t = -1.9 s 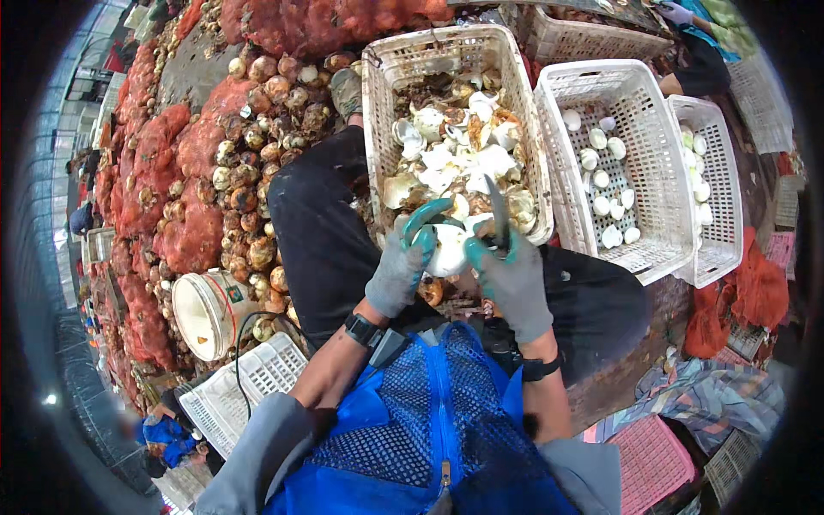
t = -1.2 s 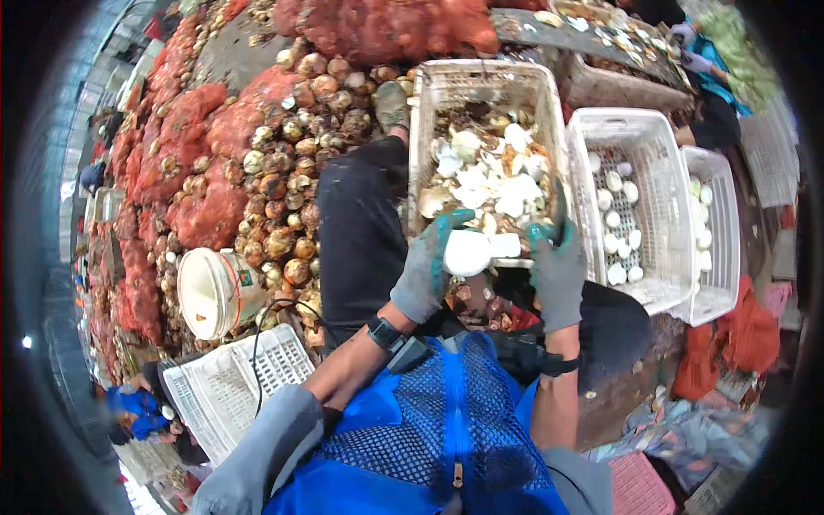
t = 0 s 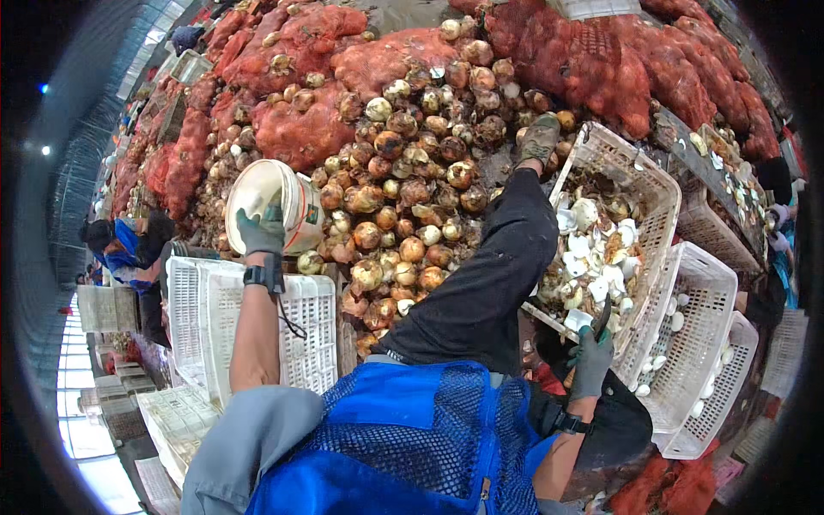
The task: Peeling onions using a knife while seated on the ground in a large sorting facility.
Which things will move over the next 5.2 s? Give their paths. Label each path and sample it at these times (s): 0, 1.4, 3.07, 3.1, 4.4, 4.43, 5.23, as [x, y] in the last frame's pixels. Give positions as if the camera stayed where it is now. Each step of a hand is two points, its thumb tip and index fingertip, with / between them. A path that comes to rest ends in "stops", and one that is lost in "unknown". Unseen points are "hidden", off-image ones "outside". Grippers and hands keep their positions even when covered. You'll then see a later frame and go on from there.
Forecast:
curved knife with wooden handle: [601, 324] [594, 348] [647, 296] [643, 298] [576, 338] stops
large onion: [502, 71] [502, 71] [581, 283] [579, 285] [550, 298] stops
left hand: [240, 208]/[257, 208] [493, 84]/[483, 63] [587, 277]/[589, 244] [581, 284]/[586, 252] [585, 321]/[584, 272] [584, 321]/[583, 273] [592, 311]/[597, 282]
right hand: [587, 327]/[589, 326] [581, 351]/[581, 345] [624, 305]/[615, 276] [620, 307]/[614, 279] [561, 354]/[600, 325] [560, 354]/[599, 325] [578, 339]/[603, 326]

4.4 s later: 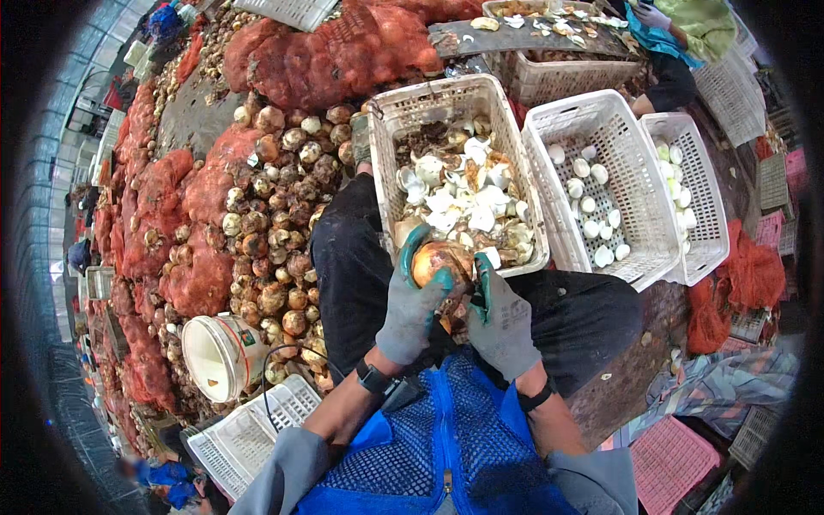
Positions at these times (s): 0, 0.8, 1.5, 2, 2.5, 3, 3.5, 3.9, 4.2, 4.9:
curved knife with wooden handle: [474, 286] [492, 277] [528, 243] [495, 275] [489, 279] [490, 282] [508, 256] [511, 247] [539, 253] [528, 242]
large onion: [440, 268] [442, 268] [481, 267] [450, 268] [456, 272] [460, 280] [470, 286] [460, 274] [452, 270] [469, 276]
left hand: [450, 274]/[431, 233] [431, 267]/[445, 231] [491, 300]/[471, 241] [448, 266]/[461, 245] [465, 271]/[475, 255] [460, 272]/[476, 265] [490, 303]/[466, 239] [473, 279]/[469, 253] [456, 265]/[457, 240] [484, 283]/[475, 241]
right hand: [475, 308]/[486, 259] [499, 277]/[512, 248] [508, 265]/[504, 249] [494, 297]/[503, 258] [488, 309]/[501, 262] [492, 300]/[505, 257] [497, 271]/[490, 263] [492, 262]/[488, 262] [532, 266]/[522, 262] [510, 268]/[510, 272]

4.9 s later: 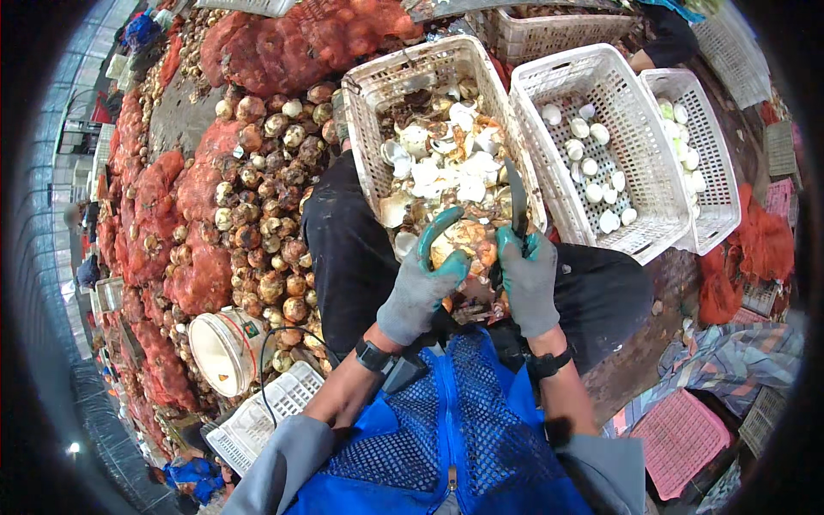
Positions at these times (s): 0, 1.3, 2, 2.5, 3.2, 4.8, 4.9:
curved knife with wooden handle: [519, 212] [487, 267] [493, 262] [485, 257] [480, 261] [517, 226] [518, 226]
large onion: [462, 250] [454, 262] [458, 256] [455, 255] [438, 237] [468, 255] [467, 255]
left hand: [469, 262]/[460, 215] [455, 255]/[462, 223] [463, 264]/[458, 214] [476, 281]/[444, 205] [430, 234]/[435, 205] [457, 246]/[466, 225] [458, 246]/[467, 225]
right hand: [500, 242]/[501, 246] [479, 267]/[492, 256] [497, 306]/[498, 292] [497, 296]/[497, 285] [492, 296]/[493, 271] [495, 244]/[494, 255] [498, 241]/[493, 257]

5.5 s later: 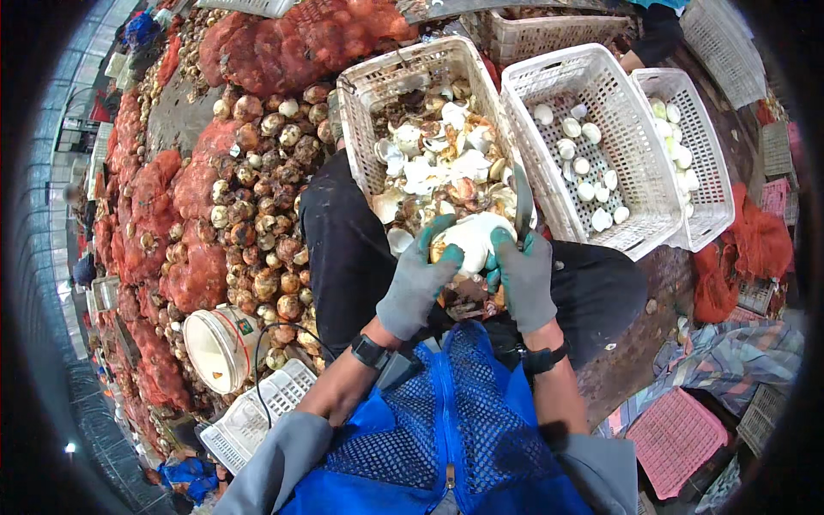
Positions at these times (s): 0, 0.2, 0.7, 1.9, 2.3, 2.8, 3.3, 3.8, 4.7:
curved knife with wooden handle: [523, 216] [520, 209] [495, 242] [508, 228] [513, 236] [536, 229] [524, 229] [570, 230] [491, 233]
large onion: [460, 247] [458, 252] [448, 240] [463, 249] [470, 254] [464, 256] [473, 262] [459, 255] [450, 240]
left hand: [459, 262]/[456, 221] [451, 251]/[459, 230] [452, 278]/[450, 235] [451, 249]/[460, 226] [473, 268]/[473, 230] [461, 260]/[466, 233] [463, 248]/[478, 246] [455, 248]/[470, 230] [451, 255]/[450, 217]
right hand: [490, 252]/[493, 246] [493, 240]/[494, 244] [483, 263]/[494, 232] [493, 257]/[500, 242] [502, 257]/[511, 248] [516, 245]/[502, 253] [499, 256]/[495, 252] [560, 226]/[540, 227] [489, 257]/[489, 238]

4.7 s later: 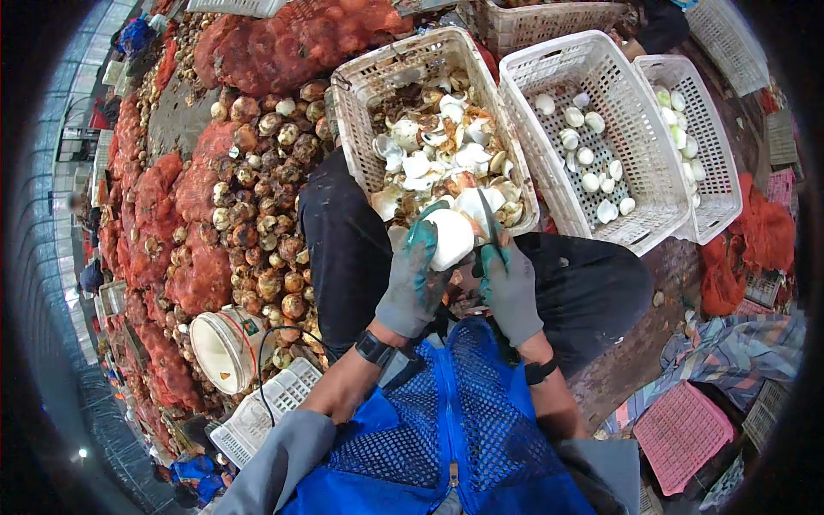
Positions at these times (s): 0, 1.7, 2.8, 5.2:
curved knife with wooden handle: [492, 229] [559, 225] [512, 225] [486, 228]
large onion: [448, 238] [459, 242] [452, 236] [405, 270]
left hand: [450, 253]/[447, 215] [473, 258]/[469, 216] [443, 232]/[454, 216] [383, 239]/[438, 222]
right hand: [490, 254]/[490, 234] [548, 233]/[530, 236] [490, 252]/[489, 255] [468, 259]/[474, 246]

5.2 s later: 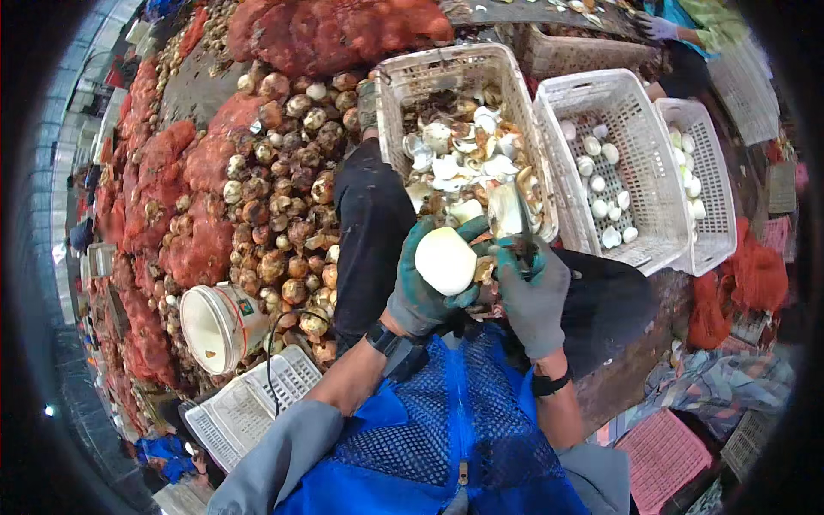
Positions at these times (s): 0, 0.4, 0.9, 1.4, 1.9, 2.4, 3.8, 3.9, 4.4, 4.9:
curved knife with wooden handle: [525, 232] [559, 201] [545, 231] [527, 226] [521, 223] [525, 232] [508, 182] [545, 199] [510, 207] [516, 210]
large onion: [445, 260] [334, 244] [212, 309] hidden hidden hidden hidden hidden hidden hidden
golden-brown onion: hidden hidden hidden hidden [343, 210] hidden [465, 208] [490, 210] [471, 235] [470, 239]
left hand: [431, 226]/[482, 220] [296, 222]/[355, 196] [192, 320]/[212, 290] [279, 263]/[285, 251] [350, 219]/[343, 212] [390, 202]/[385, 187] [434, 183]/[438, 153] [457, 197]/[451, 170] [480, 237]/[467, 205] [466, 237]/[474, 218]
right hand: [506, 258]/[511, 247] [542, 207]/[539, 204] [537, 220]/[533, 224] [520, 227]/[520, 233] [515, 237]/[516, 237] [514, 242]/[514, 241] [490, 206]/[475, 197] [526, 224]/[507, 194] [491, 232]/[487, 229] [500, 237]/[490, 236]

